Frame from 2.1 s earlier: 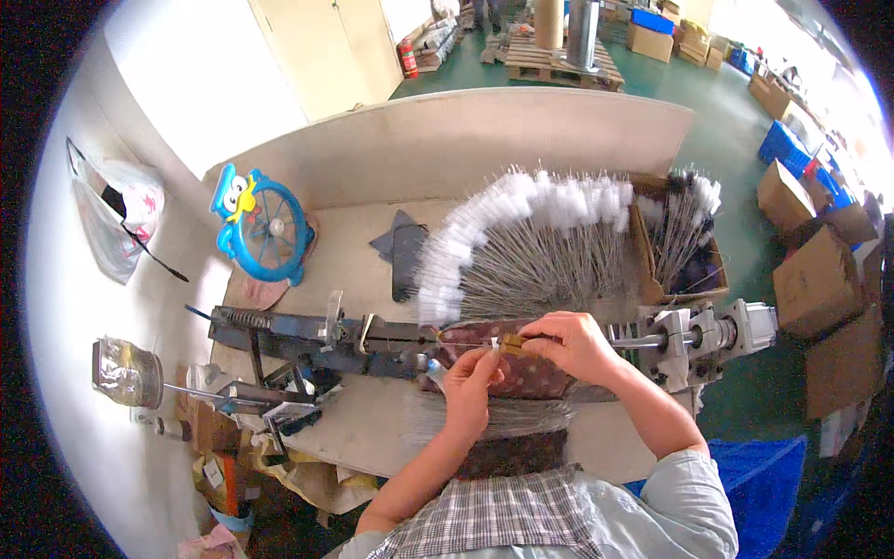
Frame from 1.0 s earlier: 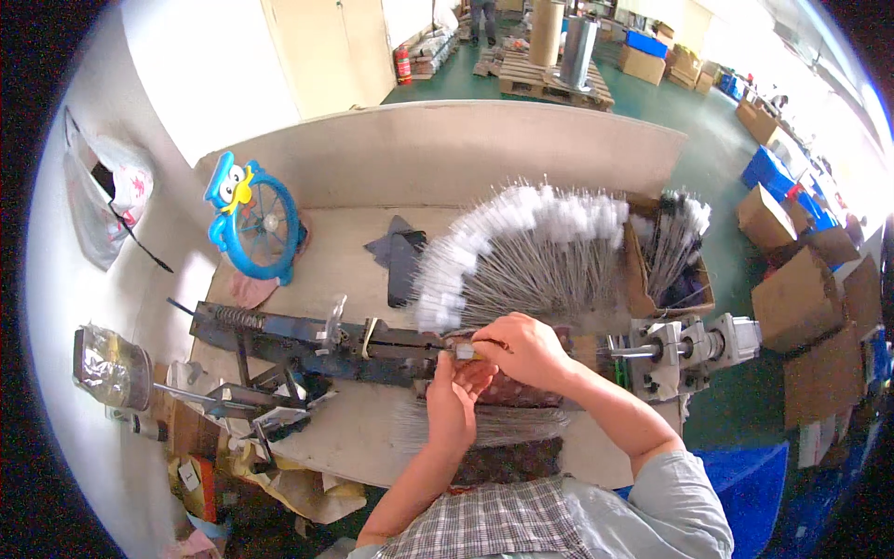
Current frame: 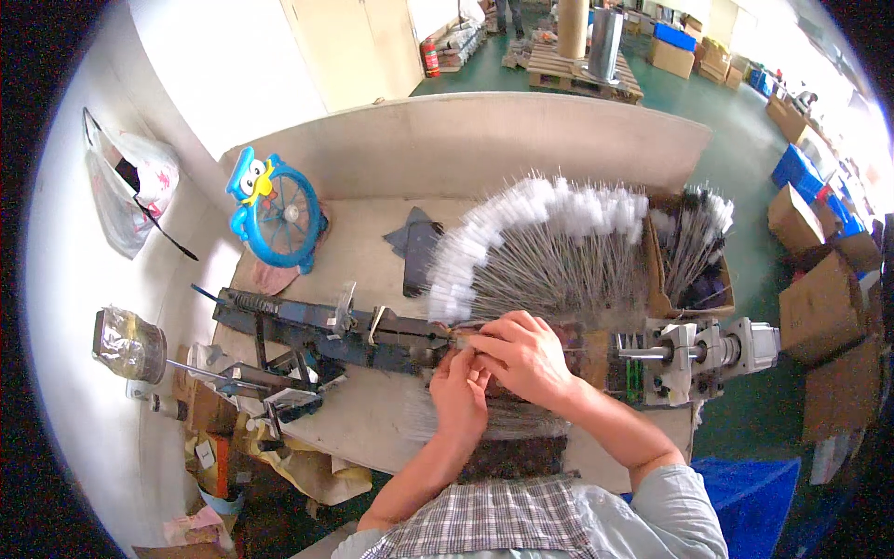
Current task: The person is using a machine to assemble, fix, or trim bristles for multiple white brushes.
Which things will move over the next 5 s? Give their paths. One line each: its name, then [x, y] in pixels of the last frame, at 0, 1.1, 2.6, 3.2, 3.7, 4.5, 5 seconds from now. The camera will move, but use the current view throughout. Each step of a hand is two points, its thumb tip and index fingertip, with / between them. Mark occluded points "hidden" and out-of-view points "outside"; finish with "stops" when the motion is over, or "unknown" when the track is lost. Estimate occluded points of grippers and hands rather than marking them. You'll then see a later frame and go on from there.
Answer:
white bristle brush on wire stem: [462, 342] [466, 345] [495, 346] [495, 346] [495, 346] [495, 346] [493, 303]
thin metal wire stem: hidden hidden hidden hidden [508, 402] [643, 225] [564, 299]
black bristle cutter lever: [274, 419] [274, 419] [274, 419] [254, 417] [274, 425] stops
left hand: [471, 353]/[470, 349] [470, 349]/[471, 347] [453, 376]/[460, 361] [243, 424]/[261, 428] [419, 393]/[425, 379] [532, 418]/[540, 432] [562, 315]/[563, 310]
right hand: [486, 361]/[477, 341] [491, 358]/[488, 339] [533, 385]/[531, 374] [550, 414]/[552, 411] [561, 402]/[561, 400] [655, 327]/[649, 309] [604, 338]/[603, 332]

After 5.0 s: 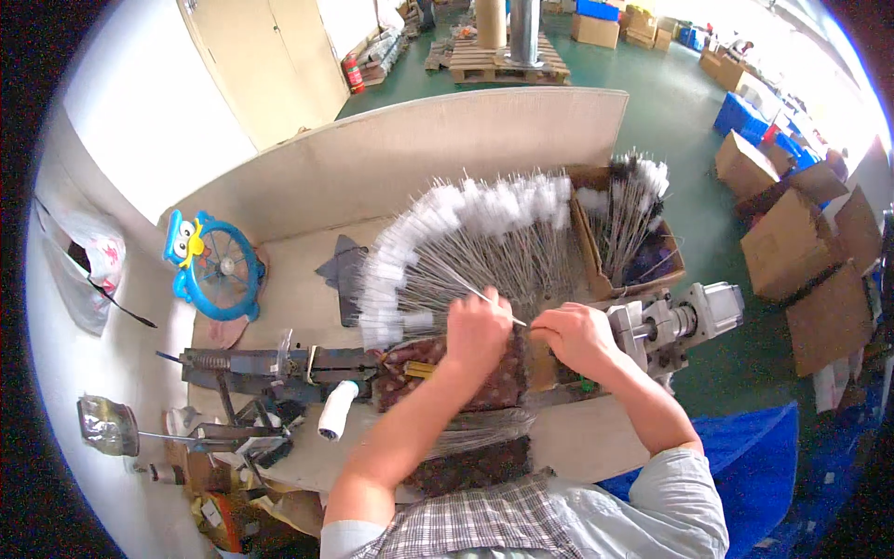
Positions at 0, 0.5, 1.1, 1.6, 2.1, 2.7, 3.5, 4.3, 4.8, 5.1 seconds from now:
yellow comb tool: [419, 370] hidden hidden [414, 375] [441, 390] [441, 375] [447, 363] hidden hidden hidden
white clamp lever handle: [337, 409] [337, 409] [405, 407] [390, 403] [401, 403] [401, 403] hidden hidden hidden hidden
thin metal wire stem: [492, 302] [453, 360] [468, 361] [457, 362] stops
tuft of white bristles: hidden hidden hidden hidden [294, 432] [360, 418] [402, 363] stops
left hand: [493, 318]/[493, 313] [422, 415]/[416, 399] [409, 400]/[406, 417] [417, 399]/[412, 403] [297, 432]/[308, 435] [364, 431]/[368, 429] [411, 372]/[418, 372] [379, 374]/[402, 365] [404, 373]/[404, 369] [406, 372]/[405, 368]
right hand: [537, 334]/[535, 327] [407, 375]/[411, 368] [397, 370]/[403, 367] [432, 391]/[425, 381] [436, 398]/[433, 387] [453, 378]/[446, 365] [459, 363]/[457, 350] [403, 382]/[400, 357] [421, 378]/[410, 362] [419, 379]/[407, 361]

